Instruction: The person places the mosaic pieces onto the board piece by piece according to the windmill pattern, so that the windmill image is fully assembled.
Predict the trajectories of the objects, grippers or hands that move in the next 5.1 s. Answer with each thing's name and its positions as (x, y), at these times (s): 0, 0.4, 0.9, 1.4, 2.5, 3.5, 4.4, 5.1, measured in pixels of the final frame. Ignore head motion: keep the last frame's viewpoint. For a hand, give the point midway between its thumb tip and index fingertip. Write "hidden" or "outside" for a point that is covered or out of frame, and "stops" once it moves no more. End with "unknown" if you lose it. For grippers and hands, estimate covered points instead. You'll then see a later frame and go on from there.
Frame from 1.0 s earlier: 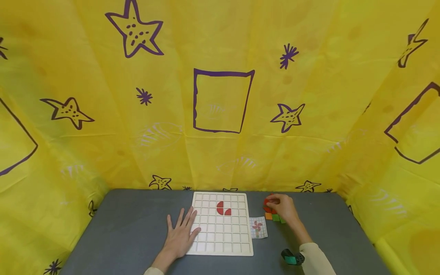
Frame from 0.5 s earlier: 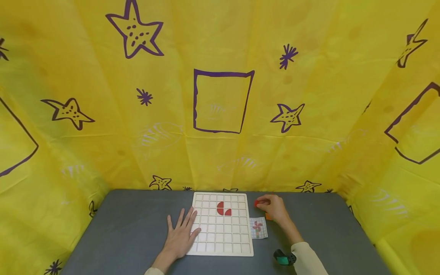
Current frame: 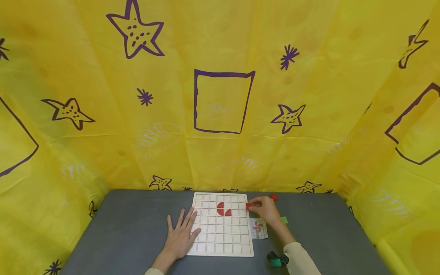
red quarter-circle mosaic piece: (249, 206) (240, 210) (235, 212) stops
right hand: (246, 208) (238, 211) (233, 213) (233, 213) (260, 204) (272, 210) stops

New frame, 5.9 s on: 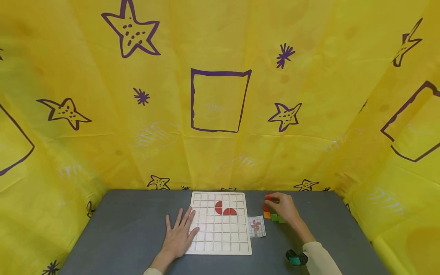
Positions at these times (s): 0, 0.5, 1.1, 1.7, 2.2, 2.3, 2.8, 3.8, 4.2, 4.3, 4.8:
red quarter-circle mosaic piece: (268, 199) (261, 200) (252, 207) (237, 212) (229, 217) (228, 218) stops
right hand: (264, 202) (258, 203) (247, 210) (236, 214) (227, 217) (226, 218) (223, 220) (223, 221) (231, 214) (235, 211) (249, 204)

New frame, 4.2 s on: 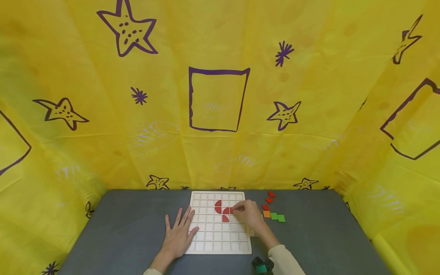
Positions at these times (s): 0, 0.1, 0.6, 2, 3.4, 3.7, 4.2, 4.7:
right hand: (231, 213) (235, 211) (249, 204) (265, 209) (261, 207) stops

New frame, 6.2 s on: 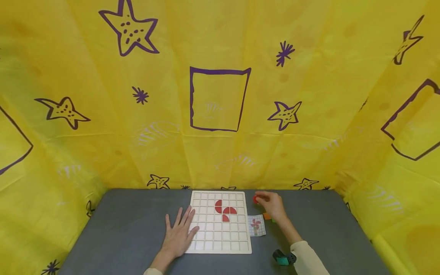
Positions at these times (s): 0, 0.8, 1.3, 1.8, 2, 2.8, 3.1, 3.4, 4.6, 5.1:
red quarter-circle mosaic piece: (256, 199) (239, 211) (232, 217) (227, 225) stops
right hand: (254, 198) (237, 210) (231, 215) (226, 224) (225, 225) (224, 227) (223, 228) (224, 226) (258, 203) (266, 202)

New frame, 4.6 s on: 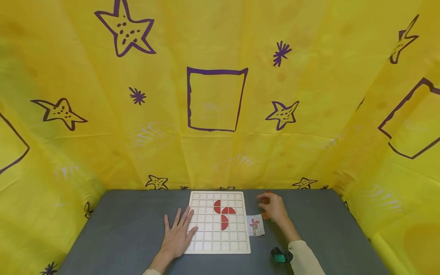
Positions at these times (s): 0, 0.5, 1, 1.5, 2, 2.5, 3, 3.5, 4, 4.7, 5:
red quarter-circle mosaic piece: hidden (268, 199) (269, 200) (269, 202) (269, 202) (267, 200) (260, 200) (251, 201) (241, 207) (224, 212) (219, 216)
right hand: (257, 203) (264, 202) (266, 204) (266, 206) (267, 206) (265, 202) (257, 203) (248, 204) (238, 207) (223, 213) (218, 216)

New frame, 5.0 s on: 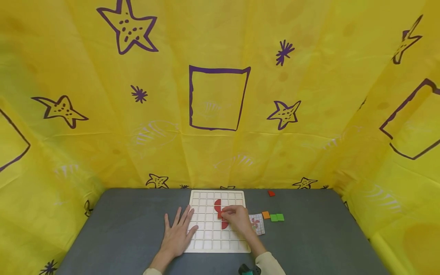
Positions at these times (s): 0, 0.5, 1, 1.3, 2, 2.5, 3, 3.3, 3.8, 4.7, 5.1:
right hand: (219, 215) (216, 216) (215, 217) (215, 217) (219, 212) (238, 202) (252, 198) (260, 196) (267, 193) (269, 196) (271, 198)

